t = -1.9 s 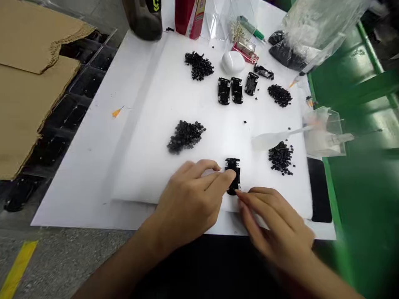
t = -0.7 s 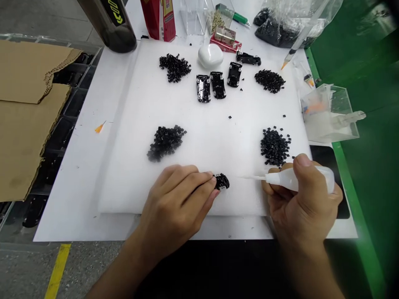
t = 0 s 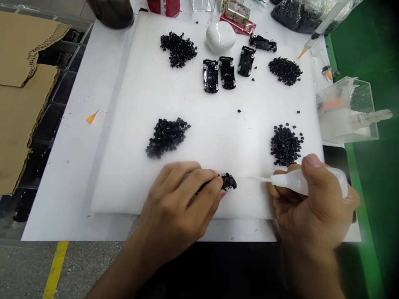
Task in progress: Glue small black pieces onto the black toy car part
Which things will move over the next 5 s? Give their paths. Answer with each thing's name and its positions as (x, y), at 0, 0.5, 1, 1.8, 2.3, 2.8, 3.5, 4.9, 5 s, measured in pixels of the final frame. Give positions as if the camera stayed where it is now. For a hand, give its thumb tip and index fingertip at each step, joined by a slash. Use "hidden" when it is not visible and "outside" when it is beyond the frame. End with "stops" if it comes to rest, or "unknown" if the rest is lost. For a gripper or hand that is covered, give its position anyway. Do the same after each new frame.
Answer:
black toy car body: (223, 181) (223, 181) (222, 182) (215, 184) (217, 189) (218, 189) (216, 186) (227, 183) (228, 182)
white glue bottle with long nozzle: (302, 181) (300, 182) (301, 184) (314, 185) (303, 184) (301, 184) (323, 149) (255, 124) (255, 124)
left hand: (215, 189)/(223, 181) (216, 189)/(223, 181) (216, 189)/(223, 182) (214, 192)/(219, 193) (213, 192)/(223, 196) (213, 191)/(223, 195) (212, 194)/(220, 196) (218, 190)/(228, 185) (218, 191)/(227, 186)
right hand: (299, 156)/(309, 193) (299, 161)/(306, 192) (304, 163)/(302, 186) (308, 166)/(321, 193) (293, 161)/(301, 179) (290, 160)/(299, 178) (334, 128)/(321, 141) unknown

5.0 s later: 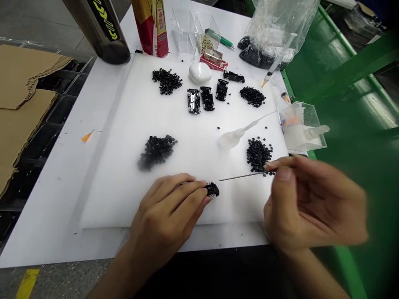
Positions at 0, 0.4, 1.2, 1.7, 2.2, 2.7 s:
black toy car body: (210, 189) (209, 189) (201, 196) stops
thin metal rod: (246, 175) (235, 179) (235, 192) (234, 193) (232, 191) (238, 186)
left hand: (202, 198)/(209, 193) (203, 196)/(210, 191) (198, 201)/(208, 204) (197, 202)/(209, 204) (198, 202)/(208, 201) (199, 201)/(208, 196)
right hand: (273, 174)/(305, 161) (251, 175)/(267, 160) (259, 182)/(263, 169) (255, 183)/(257, 169) (253, 181)/(256, 167) (264, 179)/(270, 168)

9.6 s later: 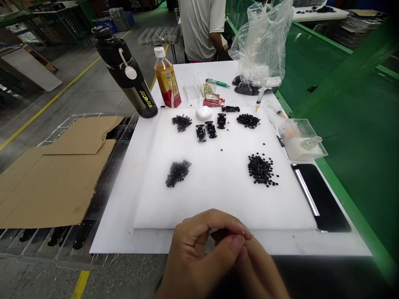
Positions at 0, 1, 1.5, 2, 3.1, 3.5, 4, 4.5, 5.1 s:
white glue bottle with long nozzle: hidden hidden (250, 237) hidden hidden (235, 248) (235, 244) (236, 250) (236, 258)
left hand: (240, 235)/(247, 236) (245, 231)/(247, 236) (210, 204)/(219, 210) (247, 232)/(255, 232) (236, 231)/(240, 231) (193, 202)/(197, 200) (235, 246)/(242, 231) (241, 258)/(248, 257) (231, 257)/(237, 250)

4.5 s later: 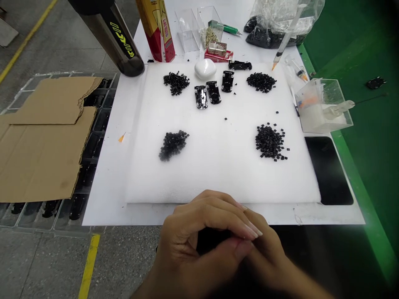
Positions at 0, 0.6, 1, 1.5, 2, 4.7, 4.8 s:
white glue bottle with long nozzle: (240, 229) (240, 237) (241, 242) (239, 234) (234, 214) (246, 156) (246, 156)
black toy car body: (375, 83) (375, 83) (375, 83) (375, 83) hidden hidden outside
left hand: (251, 242)/(265, 246) (242, 246)/(251, 239) (178, 199)/(191, 237) (177, 196)/(190, 208) (222, 207)/(232, 201) unknown
right hand: (237, 236)/(226, 208) (231, 236)/(216, 230) (234, 237)/(219, 228) (232, 230)/(218, 222) (233, 224)/(225, 236) unknown

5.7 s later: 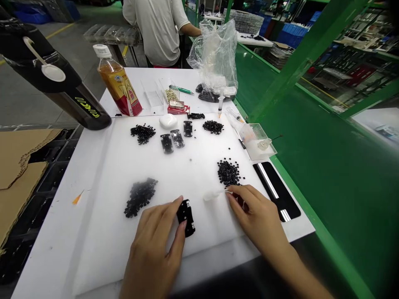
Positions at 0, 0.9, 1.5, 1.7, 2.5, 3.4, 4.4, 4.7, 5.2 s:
black toy car body: (186, 218) (184, 218) (181, 220) (181, 219) (182, 218) (182, 218) (171, 222) (168, 223) (173, 224)
small black piece: hidden (217, 213) (207, 235) (197, 232) hidden hidden hidden hidden hidden
left hand: (183, 223)/(183, 199) (182, 239)/(186, 212) (175, 234)/(186, 218) (175, 236)/(186, 219) (175, 235)/(187, 220) (174, 237)/(187, 224) (164, 254)/(183, 240) (163, 259)/(180, 252) (160, 247)/(170, 242)
right hand: (231, 194)/(227, 190) (224, 217)/(221, 216) (214, 236)/(209, 238) (204, 237)/(197, 236) (207, 237)/(195, 230) (212, 242)/(192, 235) (151, 205)/(149, 208) (169, 224)/(173, 223) (228, 229)/(226, 227)

